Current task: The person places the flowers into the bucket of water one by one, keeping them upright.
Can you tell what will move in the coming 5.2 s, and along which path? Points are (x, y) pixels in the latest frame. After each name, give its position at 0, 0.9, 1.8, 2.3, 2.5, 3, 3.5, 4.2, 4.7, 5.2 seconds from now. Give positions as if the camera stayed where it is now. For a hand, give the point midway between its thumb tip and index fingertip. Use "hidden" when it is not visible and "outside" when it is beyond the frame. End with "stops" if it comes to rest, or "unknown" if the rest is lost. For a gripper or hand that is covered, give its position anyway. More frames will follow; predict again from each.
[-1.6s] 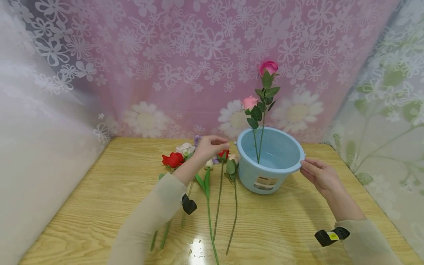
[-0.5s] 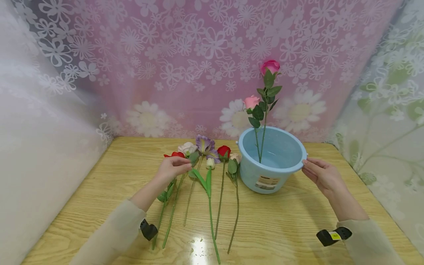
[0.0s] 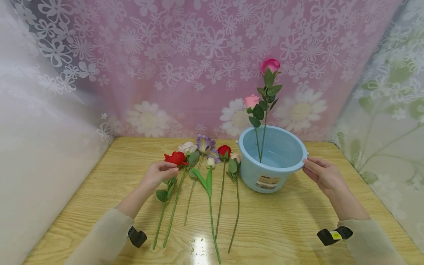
large open red rose: (169, 191) (169, 191) (169, 191) (171, 191) (171, 191) (170, 189) (167, 183) (165, 161) (182, 152) (198, 140)
left hand: (183, 168) (172, 185) (175, 198) (173, 206) (173, 207) (172, 205) (168, 197) (172, 175) (189, 164) (205, 154)

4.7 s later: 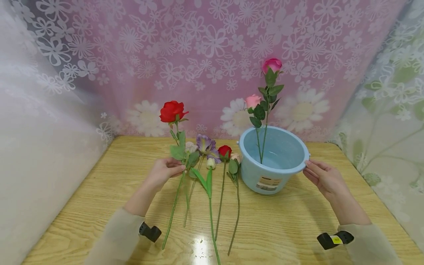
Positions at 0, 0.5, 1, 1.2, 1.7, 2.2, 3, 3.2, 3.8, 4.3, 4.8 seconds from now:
large open red rose: (182, 153) (197, 141) (213, 129) (218, 121) (239, 104) (264, 102) (275, 128) (276, 131) (276, 135) (279, 136) (282, 136)
left hand: (189, 165) (205, 155) (220, 144) (225, 136) (247, 122) (268, 119) (276, 142) (278, 144) (278, 148) (278, 151) (278, 154)

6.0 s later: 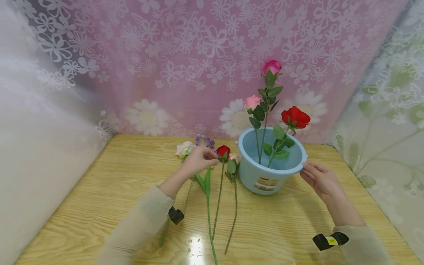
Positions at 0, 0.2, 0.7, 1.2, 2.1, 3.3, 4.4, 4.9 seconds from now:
cream white rose: (181, 176) (181, 176) (181, 176) (181, 176) (181, 176) (181, 175) (178, 156) (190, 145)
left hand: (223, 160) (211, 163) (188, 171) (181, 175) (183, 182) (182, 177) (183, 159) (194, 151)

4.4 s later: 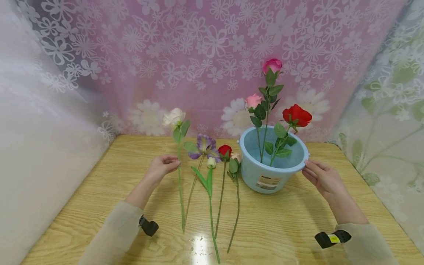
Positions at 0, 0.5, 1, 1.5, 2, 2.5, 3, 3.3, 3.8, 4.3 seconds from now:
cream white rose: (179, 155) (190, 144) (205, 133) (221, 117) (238, 97) (249, 87) (256, 97) (259, 103) (261, 114) (267, 126)
left hand: (184, 159) (196, 151) (209, 141) (227, 125) (244, 104) (256, 94) (262, 105) (265, 112) (266, 121) (270, 135)

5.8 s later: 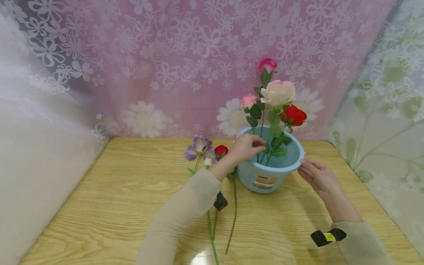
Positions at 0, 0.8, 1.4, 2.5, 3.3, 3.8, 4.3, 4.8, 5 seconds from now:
cream white rose: (270, 137) (274, 129) stops
purple iris: (195, 169) (195, 169) (195, 169) (195, 169) (195, 169) (196, 173) (196, 174) (189, 170) (186, 167)
left hand: (269, 146) (238, 154) (211, 167) (193, 178) (197, 182) (197, 183) (199, 185) (192, 181) (190, 178)

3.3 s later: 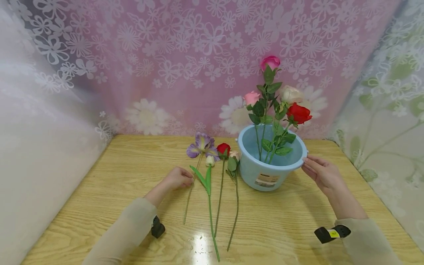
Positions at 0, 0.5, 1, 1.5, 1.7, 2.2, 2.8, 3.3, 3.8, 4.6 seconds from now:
purple iris: (197, 169) (198, 171) (198, 172) (191, 168) (188, 165) (188, 153) (201, 135) (218, 119) (238, 101) (261, 105)
left hand: (199, 179) (199, 181) (201, 183) (195, 179) (192, 175) (194, 163) (208, 147) (224, 132) (245, 119) (263, 123)

